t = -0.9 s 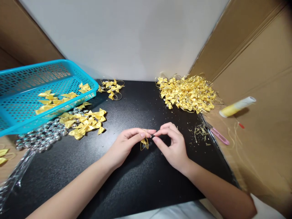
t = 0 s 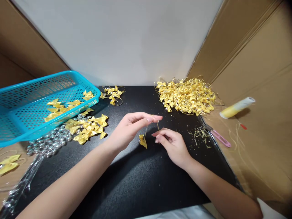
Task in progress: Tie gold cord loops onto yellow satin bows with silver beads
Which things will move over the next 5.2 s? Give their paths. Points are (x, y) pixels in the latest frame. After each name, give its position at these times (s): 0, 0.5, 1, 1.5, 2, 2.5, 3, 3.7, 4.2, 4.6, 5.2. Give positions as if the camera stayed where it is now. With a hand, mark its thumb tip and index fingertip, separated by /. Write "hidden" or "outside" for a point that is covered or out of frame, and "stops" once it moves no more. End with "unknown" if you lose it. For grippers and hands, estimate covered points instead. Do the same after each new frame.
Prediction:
yellow satin bow with silver bead: (143, 141) (135, 133) (144, 131) hidden hidden hidden (156, 136) (156, 137) (156, 137) (155, 136) (152, 129)
gold cord: (157, 125) (160, 118) (156, 123) (161, 134) (161, 130) (160, 133) (157, 127) (164, 130) (165, 131) (169, 129) (177, 121)
left hand: (153, 119)/(156, 122) (145, 117)/(144, 125) (146, 113)/(151, 113) (160, 141)/(163, 149) (159, 133)/(160, 140) (160, 129)/(159, 137) (157, 125)/(156, 133) (155, 130)/(152, 137) (155, 127)/(153, 133) (154, 129)/(156, 134) (147, 127)/(150, 128)
right hand: (156, 135)/(152, 137) (179, 120)/(176, 120) (162, 134)/(158, 136) (165, 128)/(161, 128) (164, 129)/(164, 128) (160, 135)/(161, 134) (162, 137)/(159, 130) (172, 129)/(172, 128) (180, 124)/(180, 124) (190, 118)/(190, 119) (212, 112)/(210, 113)

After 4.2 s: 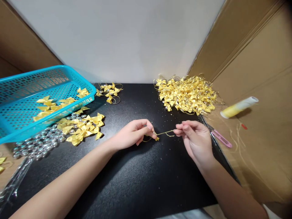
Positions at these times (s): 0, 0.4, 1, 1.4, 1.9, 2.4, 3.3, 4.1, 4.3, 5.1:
yellow satin bow with silver bead: (156, 138) (155, 137) (152, 130) (151, 128) (148, 133) (148, 134) (150, 134) (152, 143) stops
gold cord: (165, 132) (169, 130) (178, 122) (177, 121) (175, 121) (173, 122) (161, 127) hidden hidden hidden
left hand: (155, 127)/(152, 134) (154, 130)/(155, 134) (147, 127)/(150, 128) (147, 129)/(148, 128) (147, 132)/(148, 130) (148, 134)/(148, 133) (149, 135)/(151, 132) (152, 139)/(154, 138) (152, 140)/(153, 139) (155, 141)/(155, 138)
right hand: (183, 125)/(182, 124) (194, 119)/(193, 119) (217, 112)/(214, 113) (218, 109)/(215, 111) (221, 106)/(220, 108) (204, 108)/(204, 109) (166, 129)/(166, 121) (156, 138)/(154, 137) (156, 138)/(156, 142) (157, 138)/(158, 142)

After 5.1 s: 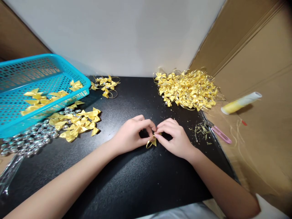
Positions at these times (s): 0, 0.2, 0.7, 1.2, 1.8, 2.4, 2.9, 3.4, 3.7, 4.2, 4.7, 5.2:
yellow satin bow with silver bead: (153, 140) (153, 138) (154, 138) (157, 138) (157, 138) (157, 141) (157, 140) (159, 137) (157, 140) (158, 139) (159, 135) (158, 132)
left hand: (155, 137)/(154, 134) (155, 137)/(154, 134) (154, 135)/(155, 135) (154, 138)/(156, 140) (158, 136)/(158, 135) (158, 137)/(158, 139) (157, 138)/(158, 137) (159, 139)/(158, 141) (157, 142)/(158, 140) (159, 139)/(158, 141) (158, 139)/(157, 142) (158, 136)/(156, 139)
right hand: (156, 134)/(158, 138) (157, 134)/(158, 138) (158, 134)/(158, 138) (160, 132)/(160, 136) (159, 134)/(160, 137) (159, 133)/(159, 136) (160, 133)/(160, 136) (161, 132)/(161, 135) (161, 132)/(161, 135) (161, 132)/(161, 136) (162, 129)/(164, 134) (168, 124)/(169, 129)

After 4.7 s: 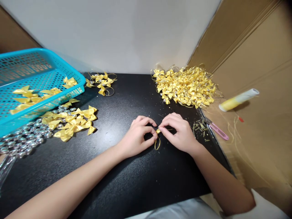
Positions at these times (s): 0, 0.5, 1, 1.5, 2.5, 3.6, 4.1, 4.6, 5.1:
yellow satin bow with silver bead: (157, 133) (156, 129) (156, 131) (159, 137) (158, 137) (156, 139) stops
gold cord: (160, 128) (161, 126) (161, 126) (162, 126) (169, 126) (163, 127) (164, 127) stops
pink thread snips: (217, 130) (217, 130) (217, 130) (217, 130) (216, 131) (171, 132) (172, 132) (172, 132) (174, 131)
left hand: (157, 137)/(155, 140) (156, 134)/(154, 137) (156, 135)/(155, 139) (158, 142)/(158, 146) (155, 136)/(159, 137) (151, 130)/(156, 130) stops
right hand: (161, 127)/(162, 131) (166, 122)/(167, 127) (163, 120)/(164, 124) (164, 119)/(164, 122) (214, 131)/(215, 132) (168, 131)/(174, 135) (170, 132)/(176, 136) (167, 131)/(173, 135) (173, 131)/(176, 134)

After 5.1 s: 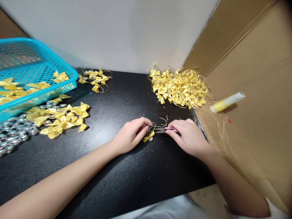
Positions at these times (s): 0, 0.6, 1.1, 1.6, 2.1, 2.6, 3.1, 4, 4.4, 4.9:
yellow satin bow with silver bead: (149, 137) (149, 138) (149, 138) (150, 137) (155, 132) (150, 123) (151, 124) (149, 127) (151, 125) (152, 126)
gold cord: (159, 127) (158, 126) (141, 118) (140, 116) stops
pink thread snips: (167, 130) (165, 131) (205, 125) (208, 129) (211, 130) stops
left hand: (147, 127)/(151, 128) (147, 127)/(151, 128) (130, 106)/(132, 103) (152, 133)/(149, 133) (149, 132)/(151, 132) (140, 124)/(142, 126) (146, 130)/(148, 128) (149, 132)/(148, 133) (148, 129)/(148, 135) (148, 131)/(150, 136)
right hand: (167, 130)/(170, 134) (162, 130)/(167, 134) (202, 125)/(204, 126) (205, 128)/(207, 127) (154, 132)/(153, 133) (161, 124)/(158, 128) (156, 132)/(155, 132) (154, 131)/(154, 135) (156, 129)/(157, 131) (154, 131)/(154, 134)

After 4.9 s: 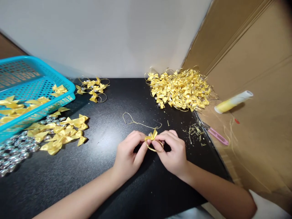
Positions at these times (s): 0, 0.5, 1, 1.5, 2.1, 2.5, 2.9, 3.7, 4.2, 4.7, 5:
yellow satin bow with silver bead: (151, 136) (149, 136) (149, 138) (149, 138) (151, 138) (153, 139) (153, 138) (151, 137) (149, 145) (150, 143) (150, 142)
left hand: (148, 141)/(150, 146) (148, 138)/(146, 147) (149, 137)/(147, 148) (150, 137)/(147, 148) (148, 143)/(151, 146) (150, 144)/(152, 147) (149, 143)/(150, 147) (149, 142)/(150, 148) (151, 150)/(149, 147) (151, 145)/(149, 145) (151, 145)/(150, 144)
right hand: (154, 141)/(154, 144) (152, 139)/(153, 144) (154, 143)/(151, 141) (154, 140)/(153, 144) (151, 145)/(155, 143) (156, 143)/(157, 146) (160, 143)/(161, 145) (157, 143)/(156, 146) (156, 143)/(154, 145) (168, 138)/(159, 137) (157, 144)/(159, 142)

